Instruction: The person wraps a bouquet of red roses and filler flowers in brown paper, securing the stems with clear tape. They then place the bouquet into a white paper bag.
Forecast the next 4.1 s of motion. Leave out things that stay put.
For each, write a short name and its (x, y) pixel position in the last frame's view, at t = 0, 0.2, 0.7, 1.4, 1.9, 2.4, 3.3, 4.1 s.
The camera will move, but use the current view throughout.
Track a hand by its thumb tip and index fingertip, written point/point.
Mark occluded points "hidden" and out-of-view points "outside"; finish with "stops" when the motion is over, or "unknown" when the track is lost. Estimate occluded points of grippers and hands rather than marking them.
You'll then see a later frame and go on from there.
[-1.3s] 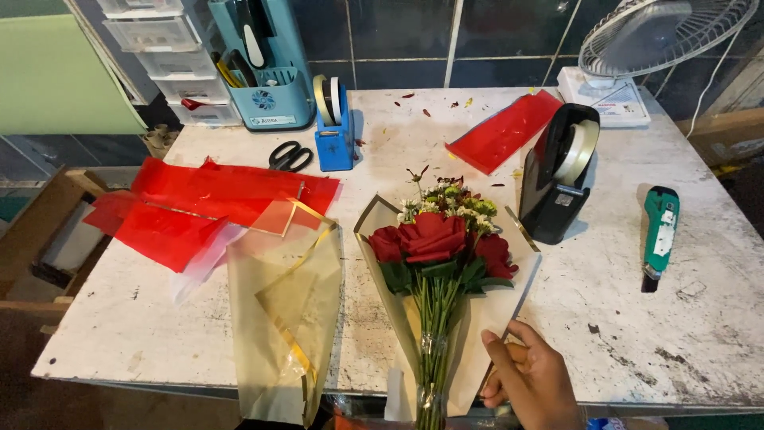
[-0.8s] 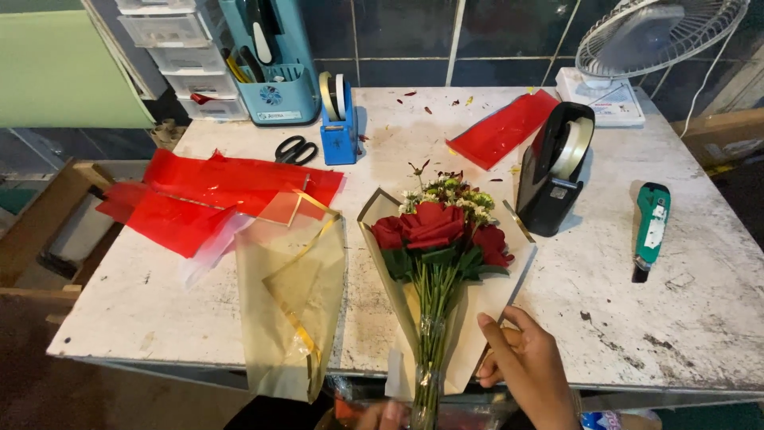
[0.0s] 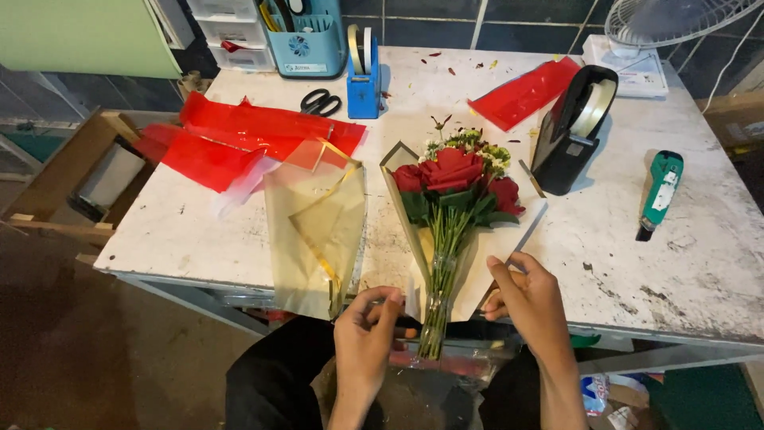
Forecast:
left hand: (396, 295)/(401, 295) (396, 309)/(405, 304) (421, 322)/(421, 301) (420, 311)/(417, 298) (422, 315)/(410, 294) (424, 318)/(418, 299) (433, 315)/(432, 297) (443, 299)/(420, 285)
right hand: (489, 261)/(495, 257) (489, 262)/(498, 255) (504, 283)/(529, 268) (425, 332)/(441, 311) (435, 332)/(448, 311) (446, 326)/(456, 306) (445, 327)/(454, 305) (439, 333)/(449, 307)

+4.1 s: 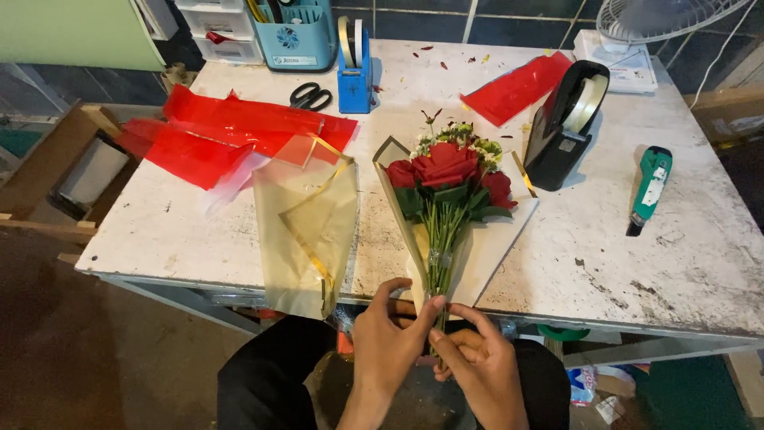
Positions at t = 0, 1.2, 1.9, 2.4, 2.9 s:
left hand: (439, 298)/(414, 284) (447, 296)/(422, 302) (446, 301)/(422, 310) (445, 299)/(423, 310) (448, 301)/(423, 319)
right hand: (434, 332)/(444, 305) (462, 297)/(465, 293) (486, 239)/(498, 258) (480, 227)/(505, 240) (479, 236)/(495, 247)

